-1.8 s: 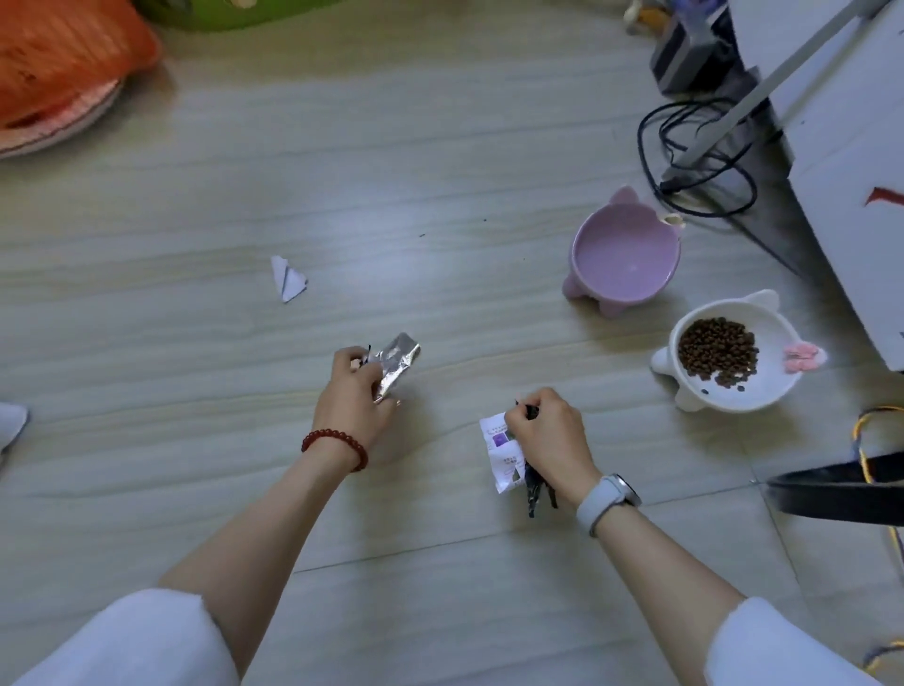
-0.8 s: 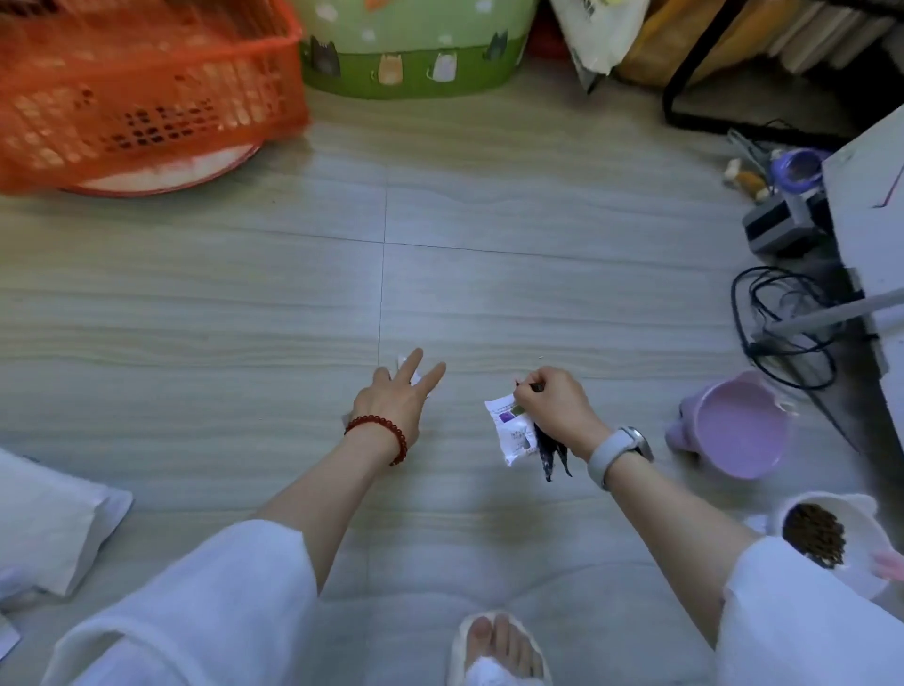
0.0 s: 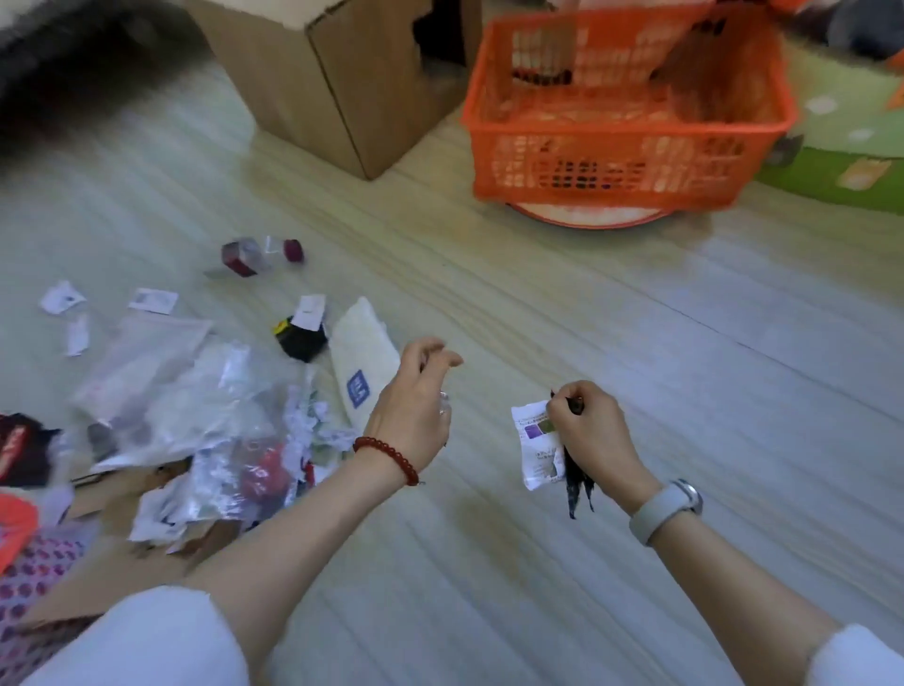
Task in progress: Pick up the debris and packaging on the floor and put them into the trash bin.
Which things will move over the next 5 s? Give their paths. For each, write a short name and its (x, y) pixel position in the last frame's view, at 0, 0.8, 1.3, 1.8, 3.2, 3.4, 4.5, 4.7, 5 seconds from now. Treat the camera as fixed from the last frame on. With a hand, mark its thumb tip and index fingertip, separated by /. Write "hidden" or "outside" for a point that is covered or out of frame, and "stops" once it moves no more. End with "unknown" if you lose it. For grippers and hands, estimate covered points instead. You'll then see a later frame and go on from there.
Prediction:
silver foil wrapper: (444, 410) outside hidden hidden hidden hidden hidden hidden hidden
white and black snack wrappers: (549, 450) outside outside stops
crumpled translucent plastic bag: (177, 396) (177, 396) (177, 396) (177, 396) (130, 436) (82, 407) outside outside outside
left hand: (422, 394)/(448, 360) outside outside outside (46, 416)/(1, 387) outside outside outside outside
right hand: (550, 398)/(547, 403) outside outside outside (46, 377)/(20, 362) (9, 357)/outside outside outside outside

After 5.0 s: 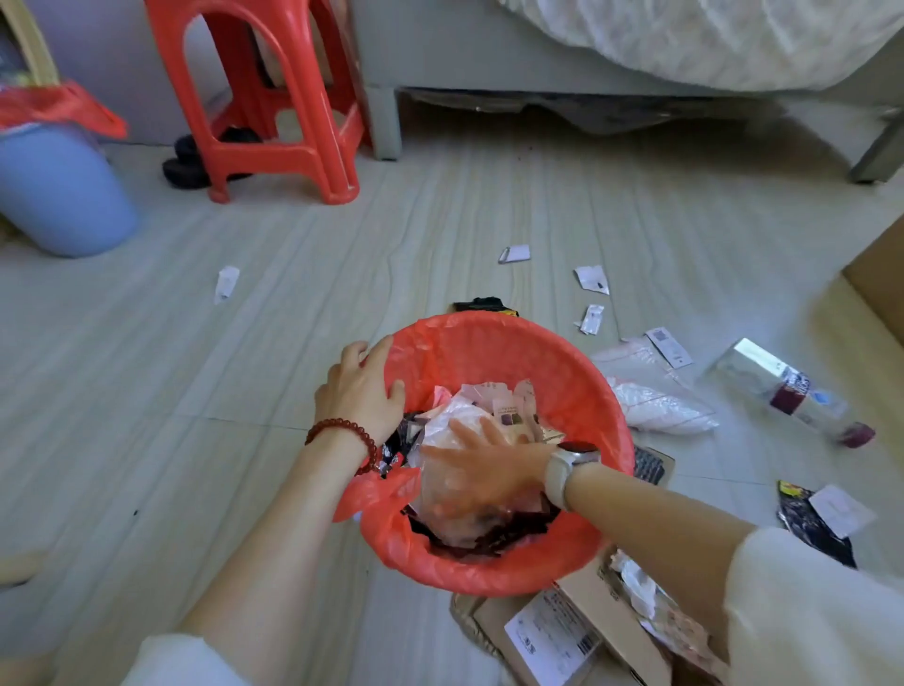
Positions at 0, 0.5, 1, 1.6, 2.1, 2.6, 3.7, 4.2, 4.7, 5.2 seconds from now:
bunch of paper tags and cardboard scraps: (719, 602) (719, 602) (719, 602) (750, 591) (734, 583) (736, 572) (732, 567) (736, 566) (721, 567) (718, 573)
left hand: (397, 374)/(386, 332) (710, 439)/(720, 423) outside/(683, 609) (653, 566)/(675, 569) (677, 638)/(694, 562) (640, 593)/(663, 580) (642, 547)/(670, 532) (675, 539)/(705, 541) (702, 589)/(712, 532) (702, 581)/(708, 545)
right hand: (440, 499)/(422, 441) (758, 445)/(731, 426) (784, 663)/(761, 627) outside outside/(797, 602) outside/(779, 673) outside outside outside/(755, 682) outside

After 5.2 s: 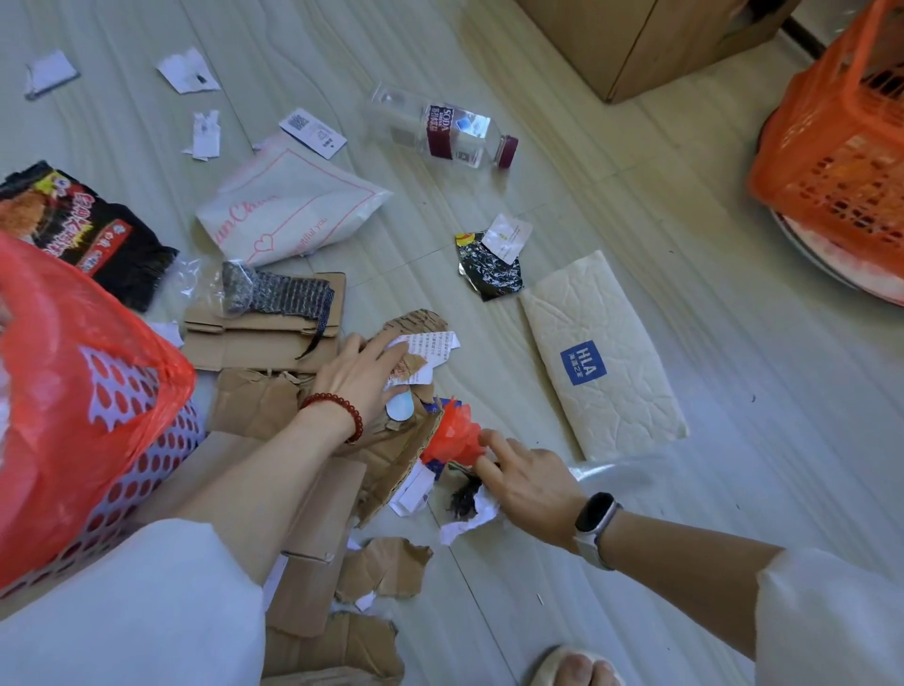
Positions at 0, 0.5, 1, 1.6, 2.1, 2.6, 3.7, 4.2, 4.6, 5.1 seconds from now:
bunch of paper tags and cardboard scraps: (415, 362) (412, 366) (419, 368) (398, 340) outside outside outside stops
clear bag with bunched wrappers and tags: (469, 498) (462, 477) (496, 495) (497, 491) (384, 178) outside outside outside outside outside
left hand: (406, 377)/(407, 338) (409, 399)/(401, 339) (408, 393)/(405, 346) (381, 352)/(362, 353) (46, 78)/outside outside outside outside outside outside
right hand: (516, 519)/(497, 475) (490, 474)/(443, 420) (534, 506)/(524, 495) (496, 523)/(492, 474) (340, 185)/(330, 179) outside outside outside outside outside

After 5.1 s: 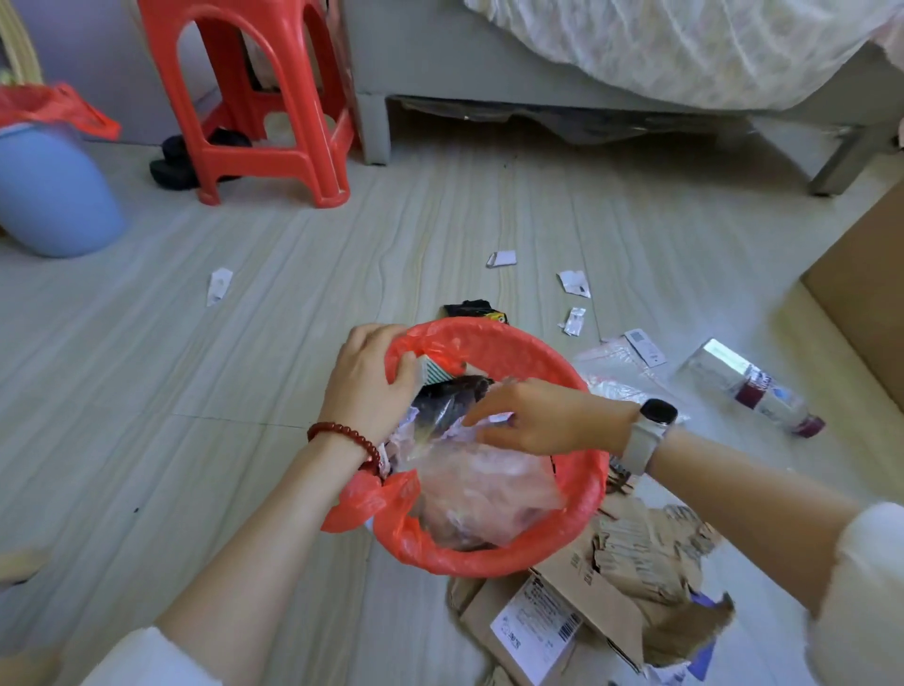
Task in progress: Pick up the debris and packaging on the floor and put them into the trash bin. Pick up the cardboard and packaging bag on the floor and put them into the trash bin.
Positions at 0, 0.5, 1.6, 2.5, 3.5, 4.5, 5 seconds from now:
dark blue card tag: (702, 648) (702, 648) (693, 628) (727, 663) outside outside outside
torn corrugated cardboard piece: (653, 566) (679, 590) (756, 503) stops
small cardboard scrap: outside outside outside outside (689, 580) (671, 584) hidden
left hand: (410, 350)/(412, 325) (699, 565)/(711, 554) (670, 671)/(678, 625) outside (634, 538)/(636, 525) (683, 615)/(678, 567) (683, 599)/(678, 597)
right hand: (475, 429)/(463, 422) (719, 617)/(672, 564) (766, 609)/(739, 586) (737, 665)/(743, 661) outside outside outside

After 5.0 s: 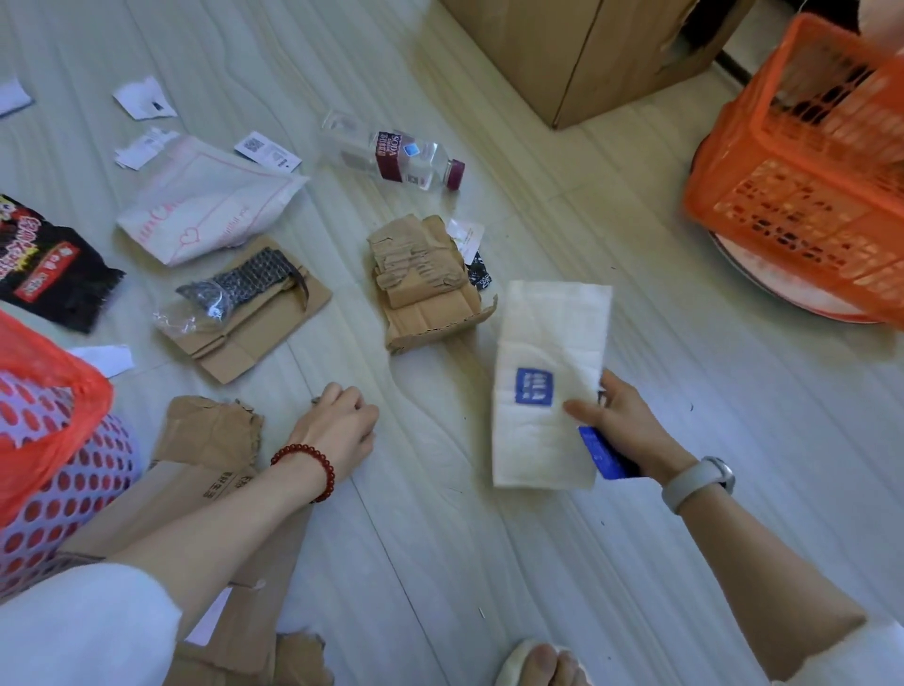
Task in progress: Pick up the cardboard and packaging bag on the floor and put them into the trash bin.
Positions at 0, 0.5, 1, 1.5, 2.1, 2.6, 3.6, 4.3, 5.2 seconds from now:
white HLA packaging bag: (551, 385) (464, 491) (439, 484) (453, 508) (284, 311) outside outside outside outside
dark blue card tag: (605, 451) (541, 521) (508, 463) (506, 462) (403, 286) outside outside stops
left hand: (367, 430)/(359, 432) (416, 456)/(407, 416) (375, 457)/(357, 445) (360, 457)/(368, 418) (179, 248)/(199, 160) outside outside outside (103, 84)/(136, 69)
right hand: (564, 408)/(559, 382) (504, 459)/(489, 443) (498, 392)/(497, 380) (509, 403)/(508, 412) (386, 158)/(376, 162) outside outside outside (346, 141)/(335, 146)

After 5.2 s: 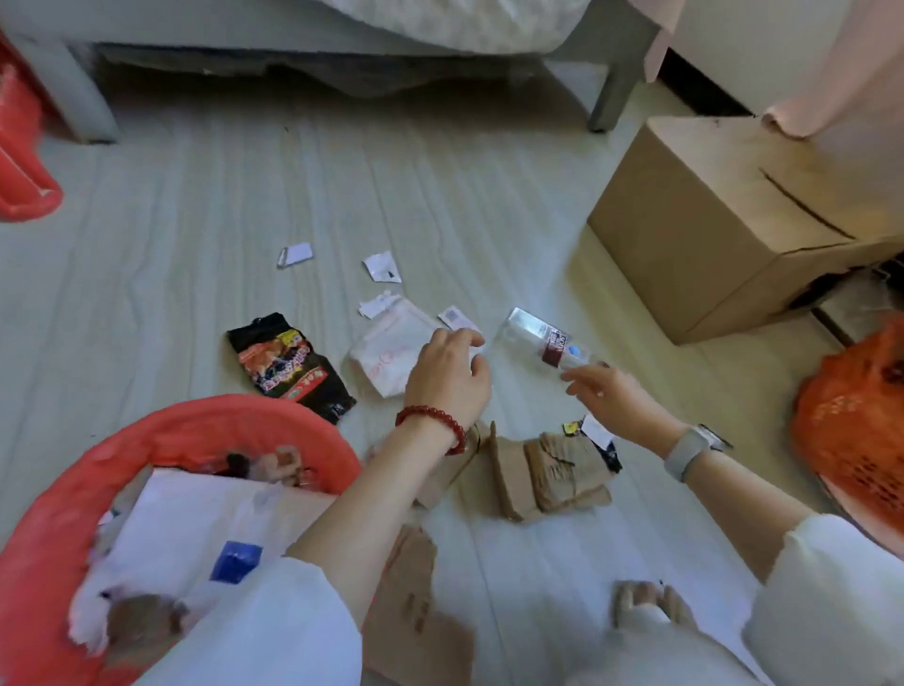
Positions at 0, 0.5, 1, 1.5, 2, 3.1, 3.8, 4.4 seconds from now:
torn corrugated cardboard piece: (548, 474) (557, 489) (556, 534) (556, 534) (556, 534) (556, 534) (556, 534) hidden
black and yellow foil wrapper: (596, 441) (580, 451) (549, 433) (492, 410) (475, 417) (230, 500) (194, 508) hidden
gray patterned wrapper with clear plastic: (430, 427) (430, 427) (430, 427) (427, 452) (415, 468) (227, 583) (227, 583) hidden
left hand: (475, 355)/(484, 339) (568, 483)/(550, 450) (532, 453)/(519, 440) (419, 476)/(415, 434) (387, 481)/(394, 435) (170, 622)/(132, 530) (426, 368)/(412, 335) (390, 377)/(387, 368)
right hand: (579, 386)/(562, 379) (596, 464)/(567, 416) (573, 428)/(556, 420) (503, 409)/(493, 404) (475, 417)/(474, 418) (203, 484)/(164, 411) (478, 333)/(466, 326) (459, 338)/(436, 315)

